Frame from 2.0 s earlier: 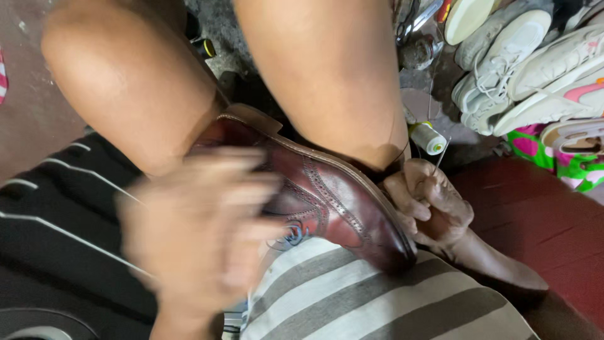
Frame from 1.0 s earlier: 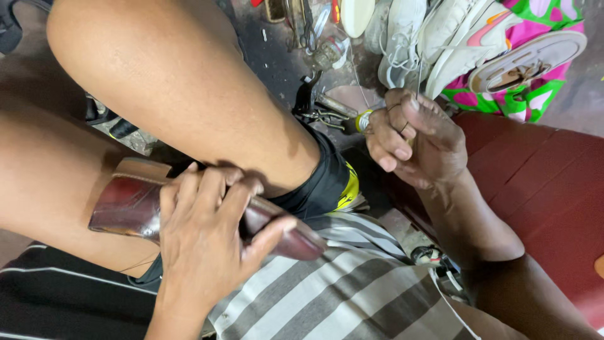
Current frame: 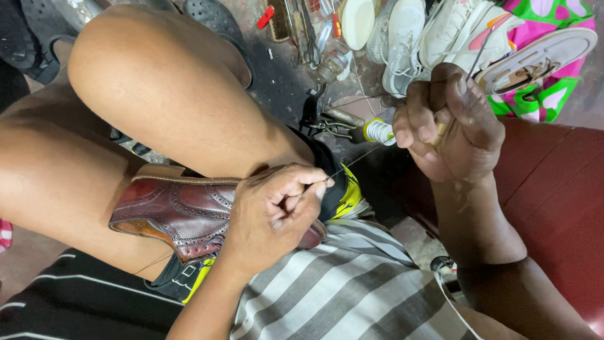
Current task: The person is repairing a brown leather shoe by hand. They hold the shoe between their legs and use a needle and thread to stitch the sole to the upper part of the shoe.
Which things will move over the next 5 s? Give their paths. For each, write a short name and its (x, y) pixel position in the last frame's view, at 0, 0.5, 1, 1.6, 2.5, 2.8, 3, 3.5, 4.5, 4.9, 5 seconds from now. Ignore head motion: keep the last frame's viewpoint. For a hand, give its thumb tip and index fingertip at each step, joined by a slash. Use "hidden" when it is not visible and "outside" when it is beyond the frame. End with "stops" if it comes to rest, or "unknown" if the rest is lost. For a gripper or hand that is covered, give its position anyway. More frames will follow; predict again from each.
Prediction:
wooden-handled stitching awl: (451, 113) (442, 102) (369, 168) (409, 143) (397, 136) (381, 154) (353, 171) (365, 116) (310, 225) stops
dark stitching thread: (351, 164) (339, 160) (330, 173) (361, 154) (352, 157) (109, 278) (102, 261) (114, 237) (297, 238) stops
left hand: (320, 190)/(321, 181) (315, 186)/(318, 178) (321, 186)/(322, 172) (126, 215)/(127, 206) (188, 271)/(169, 254) (84, 292)/(81, 292) (18, 285)/(30, 283) (273, 230)/(259, 196) (295, 262)/(266, 255) (294, 257)/(267, 249) (293, 257)/(267, 247)
right hand: (467, 82)/(446, 110) (449, 47)/(435, 76) (334, 182)/(333, 171) (379, 155)/(386, 155) (372, 150)/(375, 148) (359, 171)/(359, 167) (336, 191)/(335, 187) (369, 126)/(348, 131) (319, 224)/(310, 221) (313, 220)/(308, 225) (313, 220)/(306, 224)

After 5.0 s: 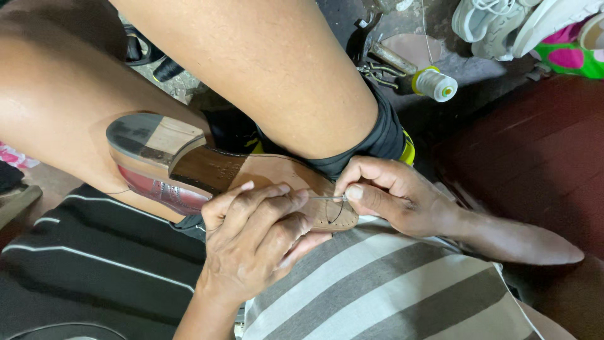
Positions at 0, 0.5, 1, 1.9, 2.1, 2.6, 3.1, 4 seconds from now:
brown leather brogue shoe: (225, 179) (226, 175) (227, 172) (221, 159) (218, 163) (236, 191) (221, 176) (220, 198)
wooden-handled stitching awl: (340, 197) (333, 210) (336, 211) hidden hidden (372, 165) stops
dark stitching thread: (332, 213) (120, 184) (120, 184) (120, 184) (133, 195) (163, 218) (188, 237) (108, 250)
left hand: (325, 234)/(300, 222) (328, 230)/(302, 216) (327, 229)/(308, 204) (324, 223)/(320, 172) (322, 222)/(320, 173) (183, 229)/(151, 219) (188, 237)/(172, 238) (167, 254)/(144, 262)
right hand: (349, 194)/(339, 197) (375, 214)/(345, 196) (394, 225)/(340, 197) (346, 206)/(337, 190) (344, 207)/(335, 193) (335, 210)/(312, 161) (272, 253)/(254, 241) (255, 253)/(241, 267)

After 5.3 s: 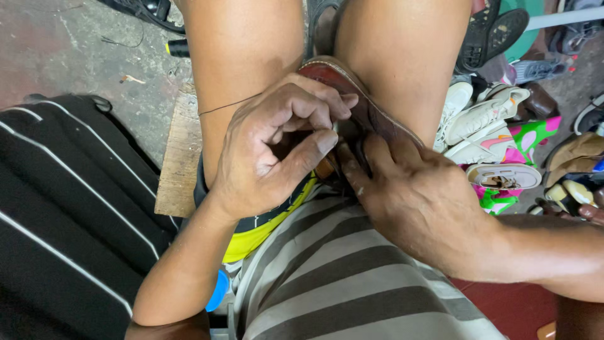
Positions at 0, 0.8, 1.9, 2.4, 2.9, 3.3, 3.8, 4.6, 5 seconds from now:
brown leather brogue shoe: (370, 123) (369, 138) (376, 131) (358, 142) (367, 140) (318, 160) (332, 147) (328, 148) (350, 132)
wooden-handled stitching awl: (444, 168) (444, 168) (444, 168) (444, 168) (444, 168) (426, 168) hidden hidden hidden
dark stitching thread: (231, 104) (269, 127) (281, 125) (248, 127) (260, 130) (225, 144) (254, 128) (247, 130) hidden
left hand: (328, 134)/(318, 136) (240, 125)/(231, 118) (346, 160)/(338, 158) (320, 177)/(325, 166) (342, 173)/(350, 162) (323, 190)/(321, 189) (351, 181)/(350, 178) (344, 183)/(341, 185) (377, 165)/(365, 171)
right hand: (373, 182)/(344, 146) (376, 190)/(376, 208) (373, 214)/(370, 194) (374, 229)/(371, 207) (374, 228)/(371, 205) (441, 176)/(438, 145) (431, 204)/(415, 168) (429, 199)/(415, 169) (423, 197)/(413, 170)

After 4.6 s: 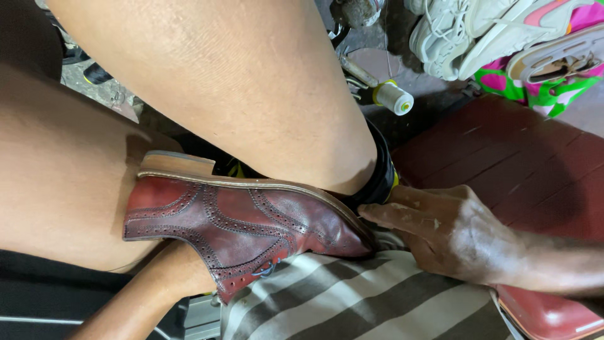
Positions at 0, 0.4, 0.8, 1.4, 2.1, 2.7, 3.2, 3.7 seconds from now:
brown leather brogue shoe: (245, 222) (240, 223) (238, 221) (245, 206) (246, 211) (244, 216) (243, 210) (225, 229)
left hand: (282, 248)/(284, 244) (297, 237)/(293, 238) (280, 244)/(284, 235) (272, 246)/(285, 204) (255, 250)/(249, 190) (254, 250)/(249, 185) (244, 257)/(240, 201) (222, 275)/(219, 222)
right hand: (405, 229)/(368, 207) (397, 229)/(367, 208) (389, 225)/(369, 204) (390, 217)/(374, 198) (394, 221)/(381, 204) (392, 220)/(377, 195) (384, 215)/(381, 184) (401, 183)/(443, 150)

